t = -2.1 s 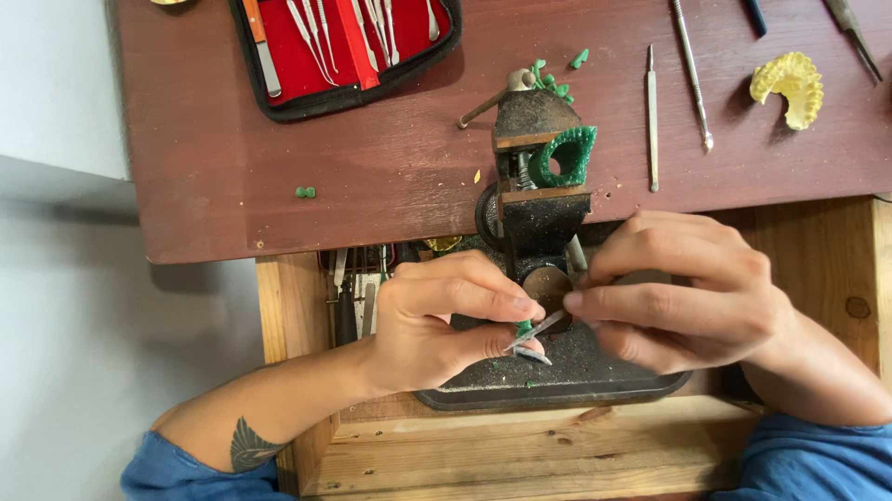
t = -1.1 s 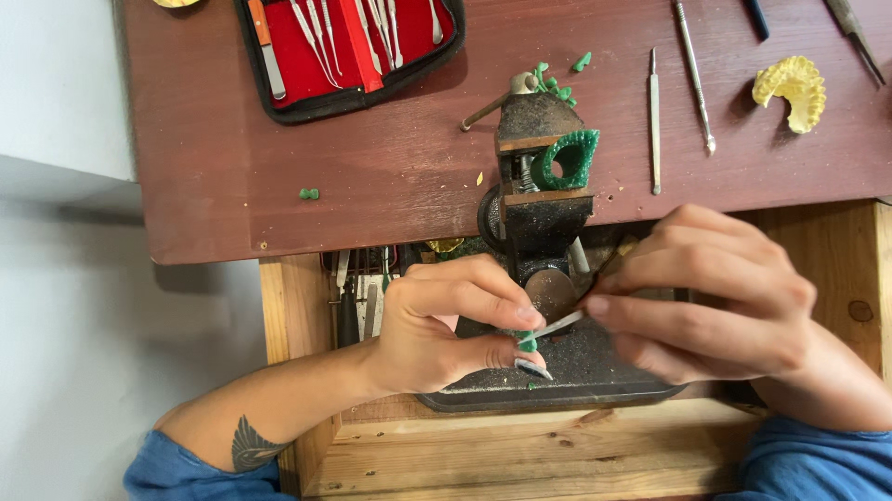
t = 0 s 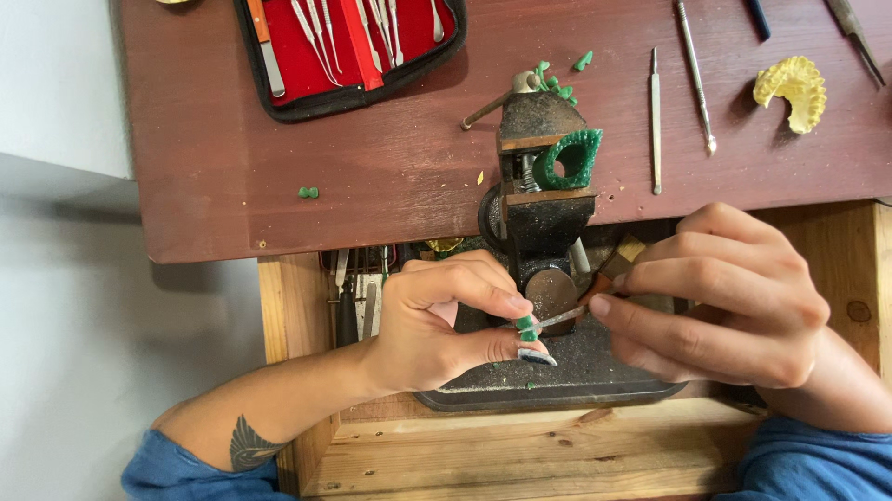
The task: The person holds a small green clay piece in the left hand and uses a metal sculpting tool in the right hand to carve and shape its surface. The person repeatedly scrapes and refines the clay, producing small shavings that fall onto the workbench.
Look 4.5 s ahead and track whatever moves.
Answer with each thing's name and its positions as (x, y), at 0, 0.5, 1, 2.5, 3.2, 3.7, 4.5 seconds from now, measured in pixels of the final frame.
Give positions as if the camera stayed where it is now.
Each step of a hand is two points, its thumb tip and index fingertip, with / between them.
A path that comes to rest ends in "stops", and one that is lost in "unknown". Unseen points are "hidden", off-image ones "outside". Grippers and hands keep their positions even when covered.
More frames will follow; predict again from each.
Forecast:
thin flat metal sculpting file: (574, 313) (564, 314) (570, 317) (589, 320) (588, 325) (577, 324) (560, 327)
left hand: (528, 354)/(519, 311) (533, 355)/(528, 316) (536, 350)/(538, 318) (533, 338)/(539, 320) (520, 338)/(525, 315) (526, 339)/(524, 317) (528, 344)/(529, 331)
right hand: (610, 315)/(596, 306) (603, 318)/(582, 302) (610, 318)/(587, 307) (626, 304)/(617, 309) (621, 324)/(610, 313) (611, 337)/(597, 313) (595, 334)/(582, 315)

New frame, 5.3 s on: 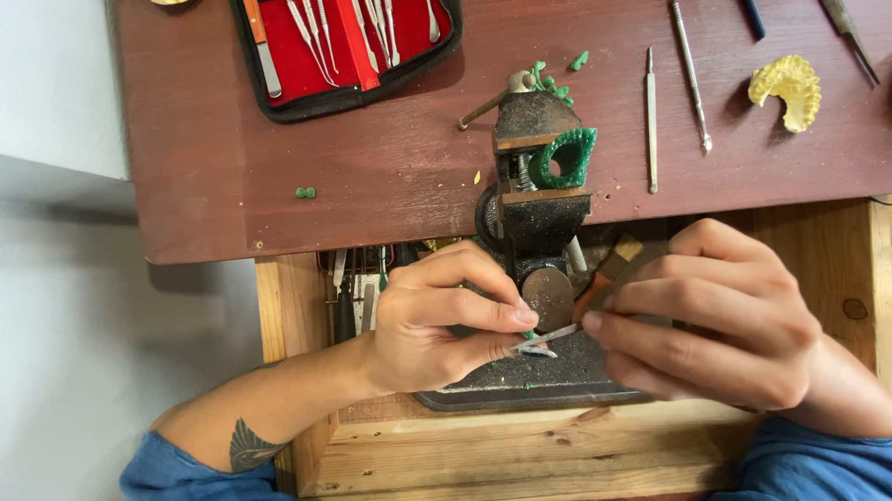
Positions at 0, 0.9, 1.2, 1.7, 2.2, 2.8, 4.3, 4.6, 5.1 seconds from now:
small green clay piece: (530, 335) (529, 333) (525, 333) (512, 318) (512, 308) (516, 333) (524, 334) (526, 338) (529, 341)
thin flat metal sculpting file: (567, 330) (562, 325) (561, 322) (587, 306) (582, 300) (577, 321) (565, 320) stops
left hand: (528, 337)/(527, 327) (531, 339)/(525, 327) (530, 343)/(522, 327) (519, 334)/(515, 304) (495, 332)/(502, 309) (510, 359)/(502, 331) (520, 357)/(517, 324) (522, 360)/(520, 327) (523, 362)/(522, 332)
right hand: (596, 335)/(595, 321) (599, 338)/(583, 314) (598, 328)/(584, 311) (619, 293)/(615, 292) (616, 292)/(609, 290) (617, 314)/(602, 311) (594, 324)/(591, 314) (594, 322)/(586, 310) (595, 332)/(580, 312)

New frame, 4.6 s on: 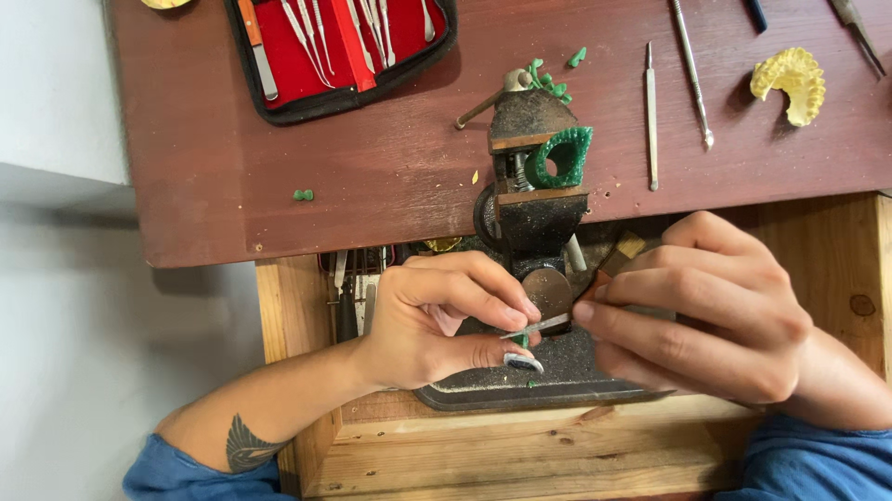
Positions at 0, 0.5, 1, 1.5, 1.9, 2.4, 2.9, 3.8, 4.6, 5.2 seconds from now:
thin flat metal sculpting file: (559, 320) (556, 323) (568, 312) (574, 316) (552, 326) (546, 327) (568, 322) (559, 329) (578, 319) (568, 322)
left hand: (519, 359)/(516, 326) (520, 361)/(518, 331) (513, 353)/(510, 320) (513, 348)/(508, 318) (515, 349)/(508, 328) (518, 353)/(508, 333) (516, 352)/(509, 330) (525, 346)/(519, 299) (523, 350)/(520, 327) (520, 360)/(517, 324)
right hand: (590, 321)/(582, 308) (592, 331)/(576, 311) (604, 322)/(595, 303) (600, 314)/(604, 310) (589, 333)/(574, 316) (582, 338)/(565, 316) (606, 318)/(592, 311) (596, 334)/(585, 318) (614, 311)/(603, 312) (598, 322)/(588, 314)

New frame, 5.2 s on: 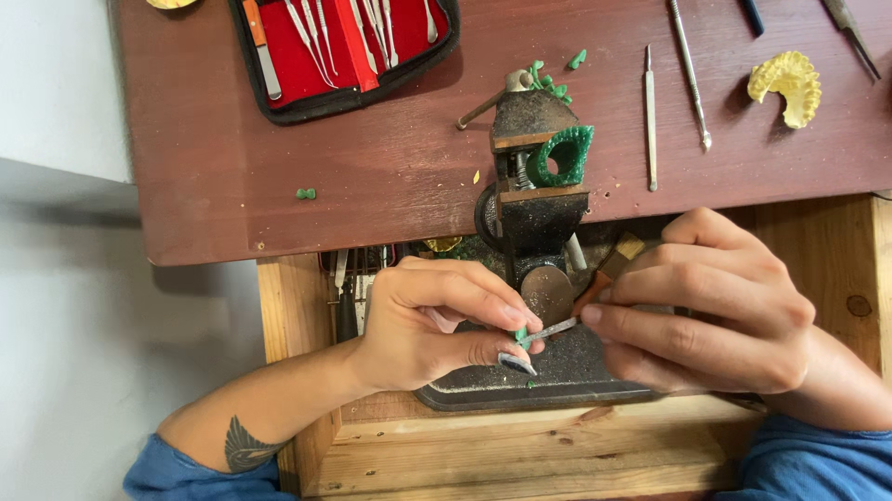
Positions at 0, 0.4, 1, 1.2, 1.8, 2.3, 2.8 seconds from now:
thin flat metal sculpting file: (566, 324) (584, 316) (565, 314) (570, 315) (593, 304) (669, 73) (645, 73)
left hand: (519, 362)/(516, 326) (519, 364)/(520, 316) (522, 360)/(525, 312) (525, 357)/(521, 311) (522, 355)/(524, 313) (518, 341)/(532, 333) (517, 354)/(519, 344)
right hand: (596, 324)/(586, 316) (612, 315)/(609, 308) (599, 310)/(588, 306) (605, 316)/(594, 308) (623, 315)/(621, 297) (692, 107)/(675, 79) (651, 97)/(649, 77)

